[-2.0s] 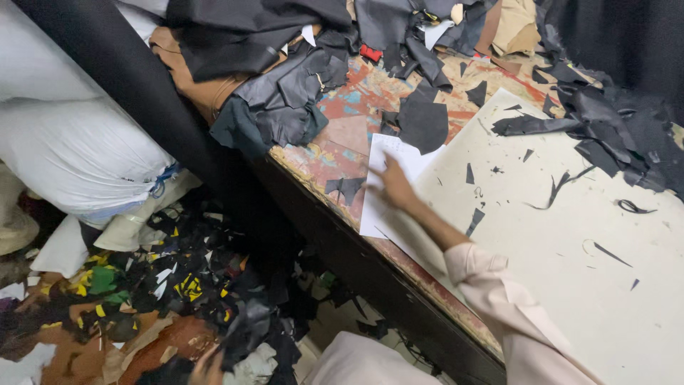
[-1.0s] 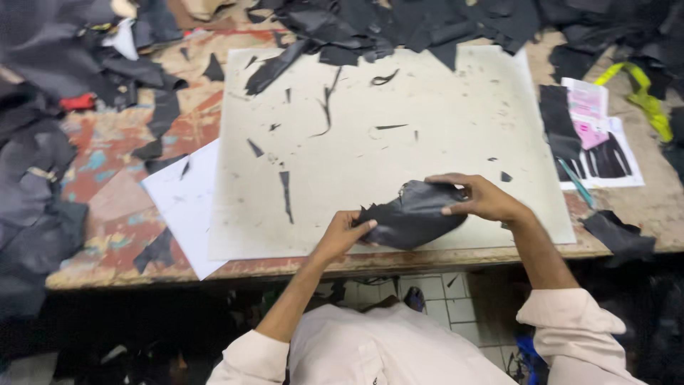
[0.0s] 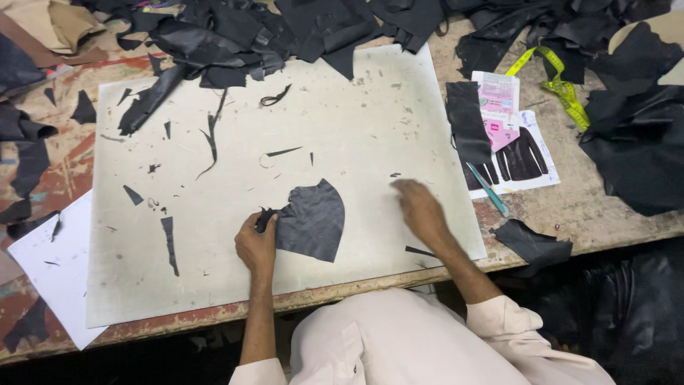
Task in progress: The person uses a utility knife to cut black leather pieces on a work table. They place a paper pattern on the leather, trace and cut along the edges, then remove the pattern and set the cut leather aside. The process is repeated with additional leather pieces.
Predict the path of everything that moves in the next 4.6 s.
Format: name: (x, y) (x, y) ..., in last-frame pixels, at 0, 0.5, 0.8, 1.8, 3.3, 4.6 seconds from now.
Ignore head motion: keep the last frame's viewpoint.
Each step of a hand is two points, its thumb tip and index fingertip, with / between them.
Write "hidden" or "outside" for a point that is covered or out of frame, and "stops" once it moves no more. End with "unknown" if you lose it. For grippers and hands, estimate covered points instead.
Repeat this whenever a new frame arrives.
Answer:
teal utility knife: (487, 189) (476, 179) (413, 188) hidden (323, 224) (263, 217)
left hand: (274, 216)/(264, 215) (262, 221)/(249, 213) (353, 252)/(315, 215) (272, 228)/(238, 200) (300, 250)/(247, 224) (270, 218)/(267, 206)
right hand: (406, 200)/(399, 186) (481, 186)/(486, 185) (419, 194)/(421, 184) (269, 220)/(260, 217) (297, 248)/(288, 246) (276, 243)/(272, 230)

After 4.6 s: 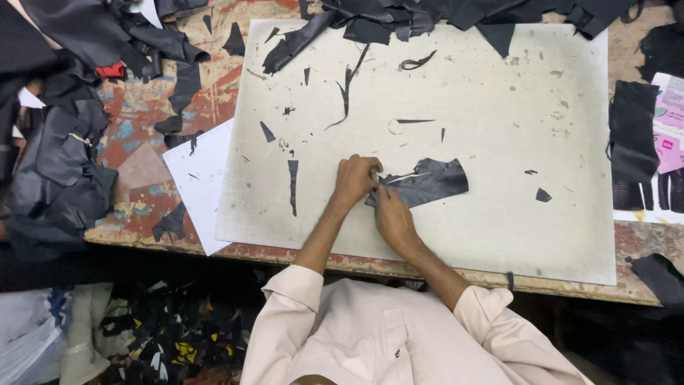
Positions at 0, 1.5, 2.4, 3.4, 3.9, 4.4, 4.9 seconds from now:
teal utility knife: (377, 181) (639, 141) (647, 88) stops
small black leather piece: (425, 184) (635, 113) (672, 57) stops
long jagged black leather piece: (185, 91) (185, 91) (185, 91) (185, 91) (196, 43) (425, 237) (509, 299)
rectangular black leather strip: (634, 130) (621, 133) (660, 61) hidden hidden hidden hidden
left hand: (380, 184)/(379, 171) (499, 213)/(499, 208) (377, 223)/(378, 213) (315, 236)/(307, 218) (191, 218)/(185, 208) (413, 234)/(428, 208) (488, 261)/(500, 262)
right hand: (380, 209)/(380, 196) (614, 147)/(634, 143) (514, 117)/(542, 75) (218, 79)/(191, 64) (230, 21)/(234, 17) (451, 230)/(438, 220) (540, 321)/(550, 280)

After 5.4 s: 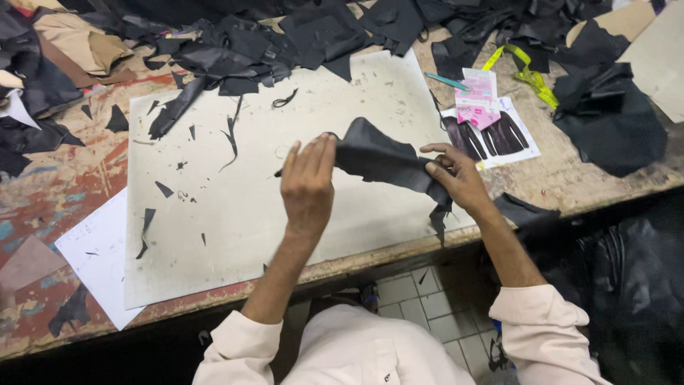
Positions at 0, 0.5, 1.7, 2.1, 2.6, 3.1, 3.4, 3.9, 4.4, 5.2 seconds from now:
teal utility knife: (447, 81) (447, 81) hidden (358, 185) (375, 190) (433, 194) (430, 189) (424, 180) (424, 191) (363, 101)
long jagged black leather piece: (383, 160) (371, 185) (375, 188) (371, 185) (375, 187) (370, 192) (371, 192) (370, 193) (368, 190) (371, 186)
left hand: (324, 165)/(331, 144) (396, 211)/(370, 177) (341, 202)/(322, 163) (340, 207)/(322, 160) (340, 209)/(325, 164) (337, 209)/(325, 167) (338, 209)/(326, 168) (325, 188)/(325, 167) (315, 181)/(316, 157) (318, 181)/(300, 153)
right hand: (426, 171)/(422, 154) (444, 197)/(447, 185) (439, 78)/(441, 73) (368, 193)/(359, 184) (341, 199)/(336, 192) (402, 211)/(388, 201) (448, 210)/(440, 203) (422, 195)/(427, 194) (425, 214)/(425, 208) (358, 142)/(352, 141)

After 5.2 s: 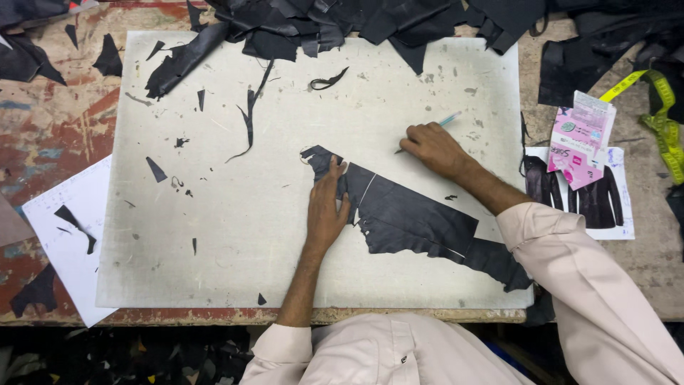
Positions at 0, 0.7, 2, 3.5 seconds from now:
teal utility knife: (440, 125) (489, 209) stops
long jagged black leather piece: (411, 219) (536, 103) (567, 94) hidden
angular black leather scrap: (541, 308) (541, 308) (613, 343) hidden
left hand: (347, 193)/(334, 157) (367, 220)/(356, 181) outside/(551, 364) (157, 295)/(142, 282)
right hand: (408, 151)/(401, 148) (550, 106)/(574, 88) (546, 329)/(554, 293) (412, 184)/(423, 151)

